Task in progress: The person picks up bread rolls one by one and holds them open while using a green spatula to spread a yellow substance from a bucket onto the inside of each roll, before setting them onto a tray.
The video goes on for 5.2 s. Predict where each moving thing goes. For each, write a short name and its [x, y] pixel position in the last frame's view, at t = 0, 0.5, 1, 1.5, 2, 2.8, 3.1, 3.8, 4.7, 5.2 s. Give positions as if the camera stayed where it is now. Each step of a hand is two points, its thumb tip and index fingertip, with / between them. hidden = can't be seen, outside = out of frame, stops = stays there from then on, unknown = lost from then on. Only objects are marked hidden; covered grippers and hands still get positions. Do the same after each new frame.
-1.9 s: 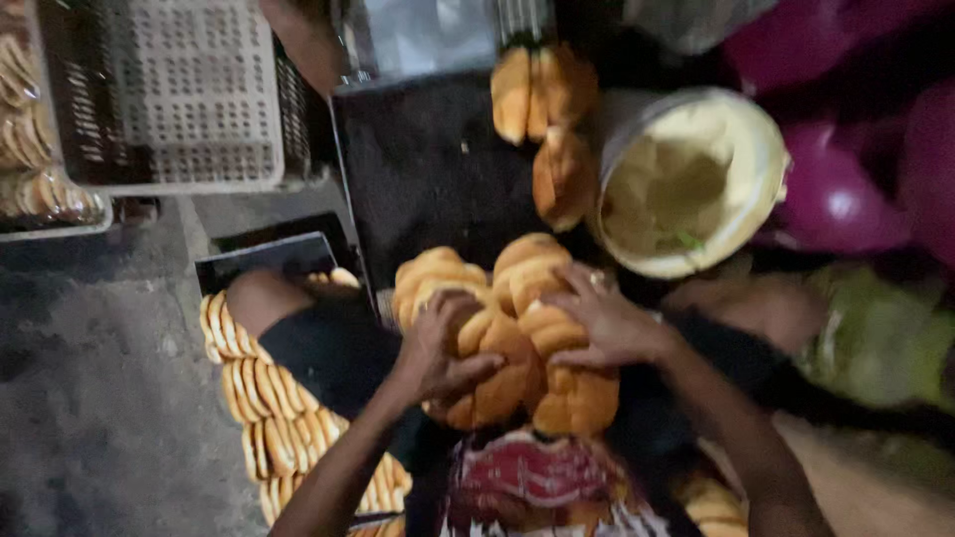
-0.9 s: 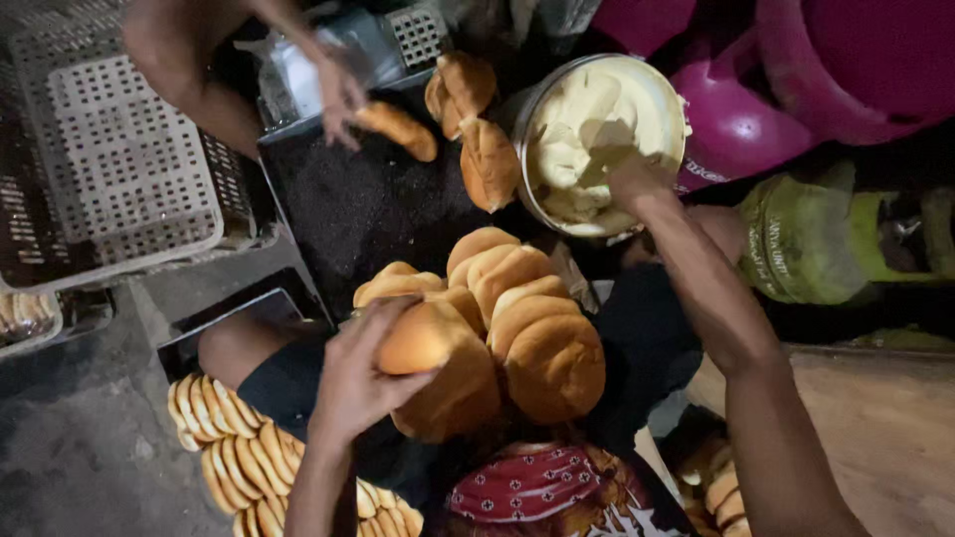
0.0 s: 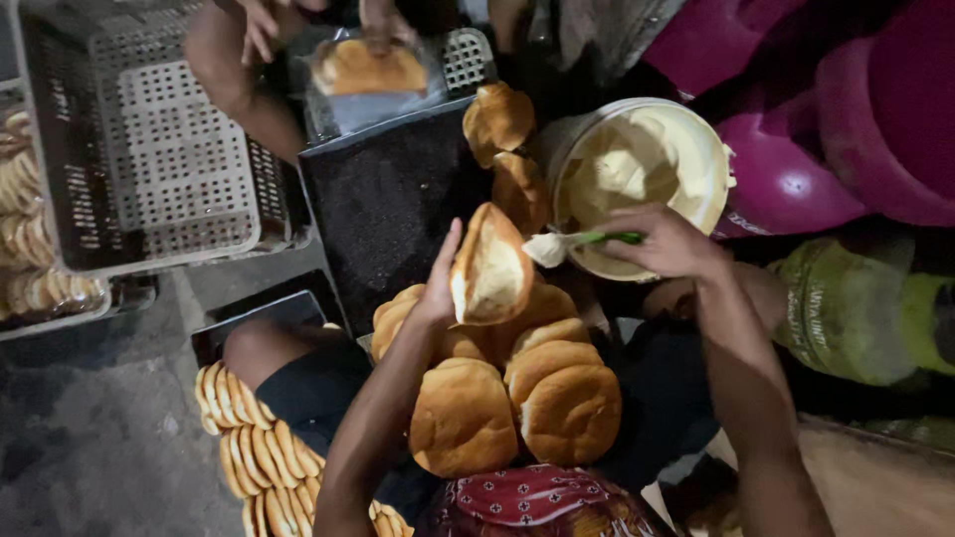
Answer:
green spatula: [585, 239] [502, 232] [600, 154] [616, 172] [625, 200] [482, 234] [478, 223] [510, 205] [462, 187] [452, 199]
bread roll: [491, 265] [452, 238] [359, 183] [417, 169] [219, 195] stops
bread roll: [463, 416] [463, 416] [463, 416] [463, 416] [445, 409] [453, 245] [460, 245] [423, 225] [440, 208] [431, 206]
left hand: [455, 222]/[507, 229] [443, 217]/[476, 219] [371, 192]/[354, 172] [424, 173]/[408, 166] [497, 444]/[498, 399] [390, 234]/[442, 214] [421, 227]/[460, 201] [378, 215]/[412, 189] [419, 226]/[446, 200] [410, 240]/[429, 201]
right hand: [603, 253]/[588, 234] [542, 224]/[520, 212] [638, 181]/[624, 151] [636, 195]/[640, 170] [648, 220]/[641, 199] [517, 253]/[518, 264] [508, 238]/[515, 238] [544, 228]/[550, 233] [521, 224]/[510, 189] [512, 232]/[496, 203]

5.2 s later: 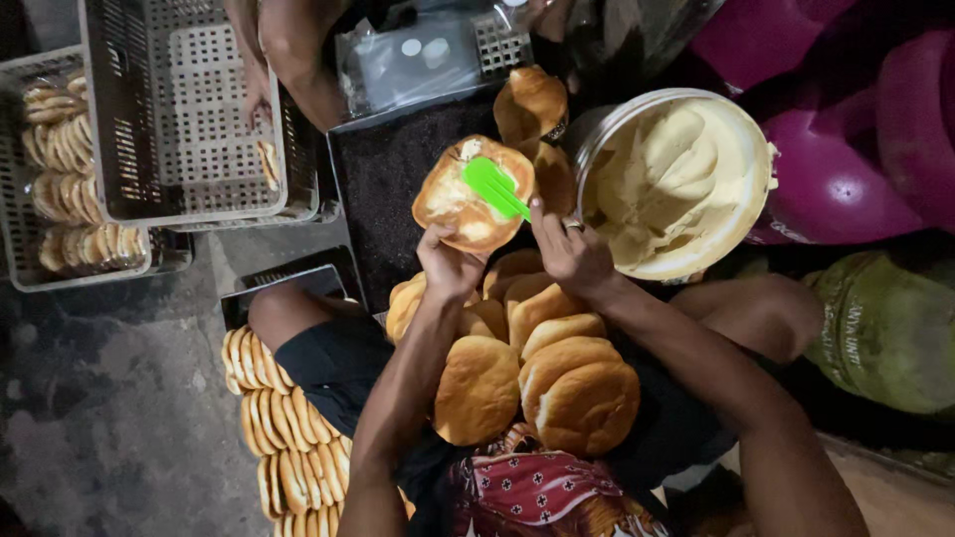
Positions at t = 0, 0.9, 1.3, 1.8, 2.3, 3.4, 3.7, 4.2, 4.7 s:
green spatula: [497, 188] [518, 217] [632, 212] [683, 229] [660, 256] [540, 241] [554, 231] [651, 163] [657, 197]
bread roll: [473, 194] [441, 188] [457, 193] [421, 281] [372, 291] [494, 242] [478, 219] [441, 196] [493, 137]
left hand: [449, 227]/[470, 189] [416, 216]/[434, 183] [423, 224]/[438, 198] [328, 283]/[423, 205] [343, 282]/[389, 228] [474, 205]/[497, 211] [477, 206]/[491, 200] [446, 199]/[445, 177] [483, 184]/[473, 168]
right hand: [552, 226]/[538, 195] [574, 254]/[558, 227] [681, 232]/[676, 230] [716, 250]/[710, 240] [703, 253]/[698, 246] [576, 240]/[554, 221] [599, 231]/[573, 209] [693, 190]/[686, 162] [675, 214]/[678, 192]

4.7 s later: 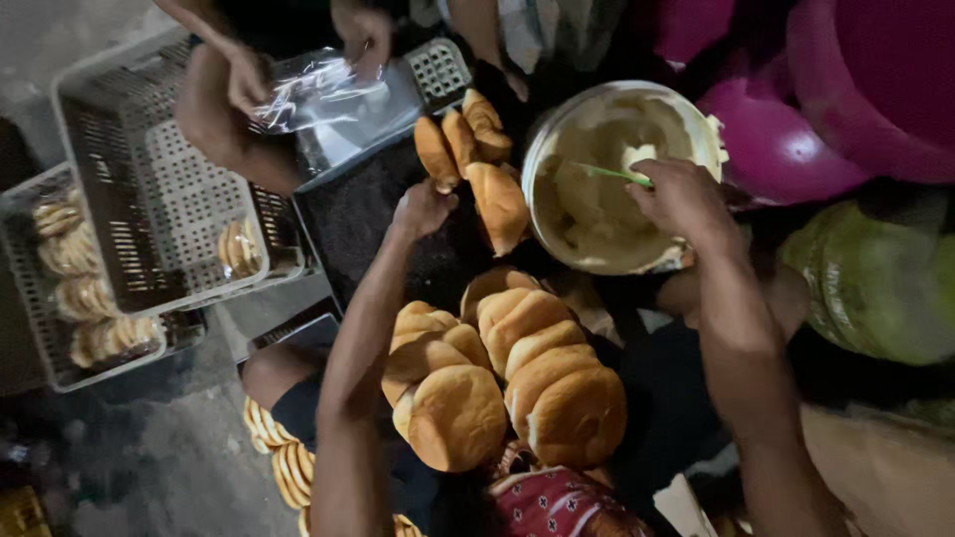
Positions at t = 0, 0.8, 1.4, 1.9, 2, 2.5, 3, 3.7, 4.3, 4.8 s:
green spatula: [615, 175] [628, 229] [467, 255] [484, 248] [512, 236] [562, 170] [604, 187] [603, 233] [464, 274] [512, 224]
bread roll: [434, 152] [198, 130] [198, 130] [198, 130] [198, 130] hidden hidden hidden hidden hidden
bread roll: [457, 416] [435, 411] [447, 288] [418, 249] [406, 246] [405, 217] [419, 148] stops
bread roll: hidden hidden [428, 413] [428, 413] [428, 413] [428, 413] [428, 413] [437, 420] [428, 280] [396, 240]
left hand: [447, 194]/[435, 180] [473, 436]/[483, 369] [404, 243]/[453, 240] [422, 234]/[435, 221] [407, 229]/[425, 218] [423, 205]/[415, 195] [444, 272]/[433, 231] [460, 456]/[456, 383] [398, 234]/[425, 230] [400, 228]/[422, 218]
right hand: [635, 188]/[635, 165] [661, 219]/[646, 211] [502, 258]/[479, 236] [533, 241]/[497, 227] [551, 239]/[528, 216] [603, 190]/[584, 158] [631, 210]/[624, 187] [646, 233]/[632, 226] [490, 274]/[472, 250] [558, 225]/[532, 205]

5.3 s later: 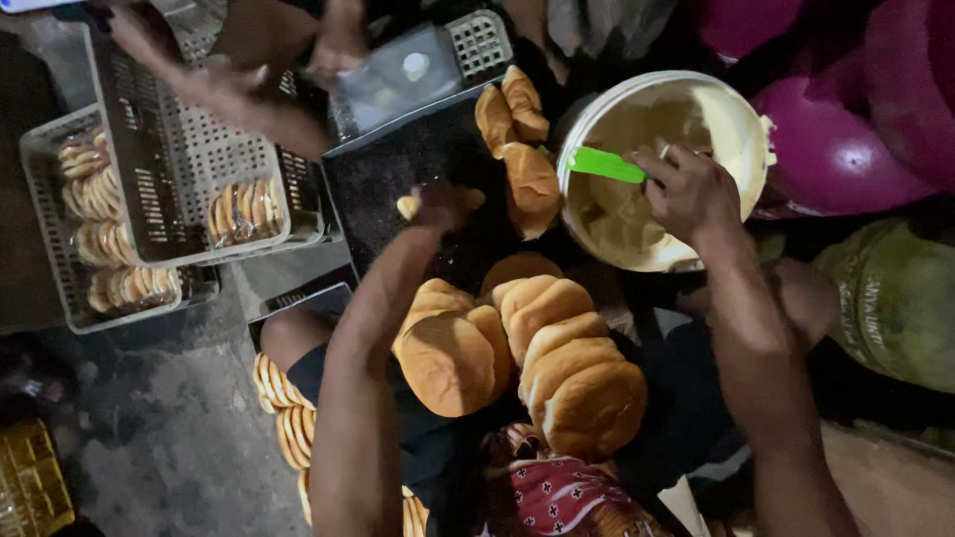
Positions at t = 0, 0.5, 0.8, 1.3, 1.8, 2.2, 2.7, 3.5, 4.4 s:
green spatula: [607, 166] [653, 205] [637, 210] [609, 220] [512, 261] [547, 241] [612, 161] hidden [506, 256]
bread roll: [440, 203] [471, 139] [471, 139] [471, 139] [471, 139] [471, 139] hidden hidden hidden
bread roll: [449, 364] [449, 364] [453, 376] [467, 271] [461, 262] [437, 228] [435, 210] [469, 139] [469, 139]
bread roll: hidden hidden hidden [464, 368] [464, 368] [464, 368] [464, 368] [457, 363] [464, 274]
left hand: [464, 204]/[462, 192] [480, 289]/[467, 236] [479, 412]/[486, 342] [431, 224]/[479, 223] [442, 221]/[473, 225] [447, 222]/[455, 207] [467, 193]/[454, 188] [510, 387]/[506, 327] [449, 225]/[480, 227]
right hand: [652, 185]/[633, 155] [679, 216]/[668, 205] [652, 218]/[653, 213] [651, 238]/[642, 224] [554, 260]/[530, 244] [590, 241]/[561, 221] [652, 183]/[637, 154] [664, 220]/[661, 215] [531, 254]/[510, 235]

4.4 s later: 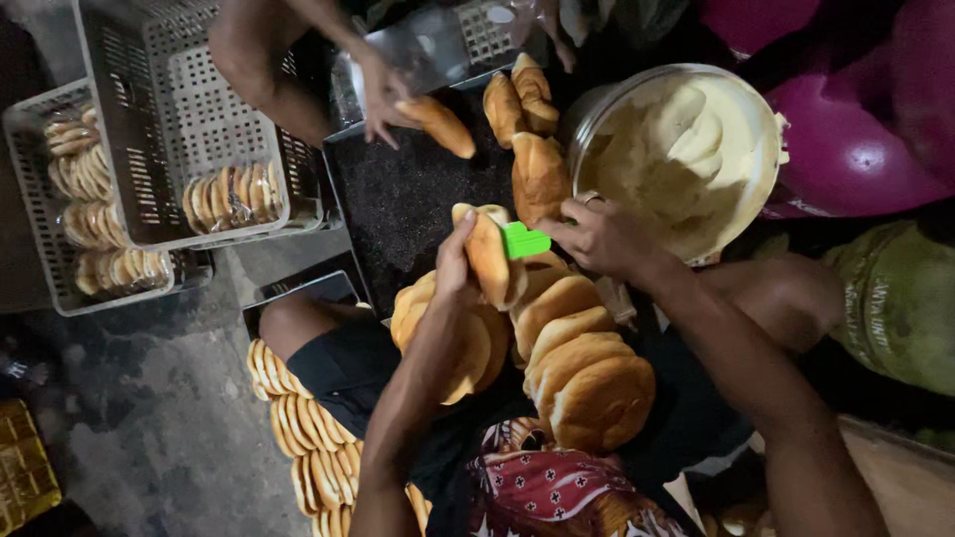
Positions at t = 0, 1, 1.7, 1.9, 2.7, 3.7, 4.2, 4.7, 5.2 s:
green spatula: [525, 240] [626, 144] [639, 205] [641, 216] [518, 233] [606, 155] [636, 171] [642, 232] [569, 237]
bread roll: [488, 255] [457, 184] [489, 135] [489, 135] [489, 135] [489, 135] hidden hidden hidden
bread roll: [455, 355] [455, 355] [449, 349] [458, 347] [491, 265] [436, 198] [461, 126] [473, 130] [473, 130]
bread roll: hidden hidden hidden hidden [455, 347] [455, 347] [455, 347] [479, 343] [465, 287]
left hand: [468, 209]/[497, 213] [483, 183]/[482, 165] [468, 378]/[467, 299] [459, 389]/[481, 317] [457, 223]/[504, 222] [449, 199]/[449, 167] [482, 191]/[465, 152] [502, 359]/[514, 317] [445, 239]/[486, 248]
right hand: [551, 240]/[531, 219] [668, 165]/[652, 136] [654, 210]/[659, 203] [651, 212]/[655, 203] [551, 242]/[535, 223] [648, 172]/[633, 144] [651, 197]/[660, 181] [659, 216]/[656, 211] [603, 255]/[595, 234]

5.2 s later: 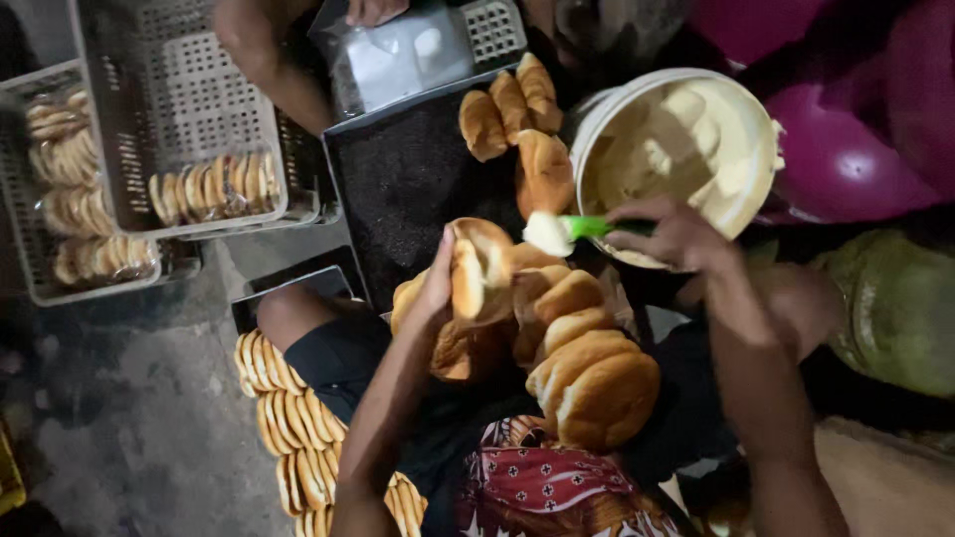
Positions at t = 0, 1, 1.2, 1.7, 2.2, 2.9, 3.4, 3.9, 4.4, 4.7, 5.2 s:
green spatula: [575, 228] [596, 151] [600, 153] [638, 187] [647, 234] [519, 233] [539, 235] [605, 155] [638, 192] [619, 196] [623, 215]
bread roll: [479, 272] [406, 174] [440, 196] [247, 101] stops
bread roll: [466, 346] [466, 346] [466, 346] [466, 346] [457, 330] [485, 247] [436, 215] [431, 188] [453, 142] stops
bread roll: hidden hidden hidden hidden hidden [447, 322] [447, 322] [447, 322] [447, 322] [455, 321] [449, 300]
left hand: [451, 227]/[490, 238] [426, 177]/[409, 151] [460, 192]/[457, 180] [484, 229]/[465, 194] [487, 340]/[488, 302] [449, 221]/[484, 212] [442, 205]/[455, 194] [464, 193]/[456, 177] [465, 241]/[448, 209] [484, 356]/[477, 298] [470, 324]/[465, 283]
right hand: [608, 246]/[600, 227] [642, 176]/[625, 148] [642, 175]/[633, 146] [666, 209]/[671, 190] [665, 221]/[665, 215] [557, 241]/[537, 222] [587, 234]/[558, 215] [644, 172]/[631, 147] [662, 214]/[668, 201] [642, 183]/[646, 168] [658, 231]/[646, 218]

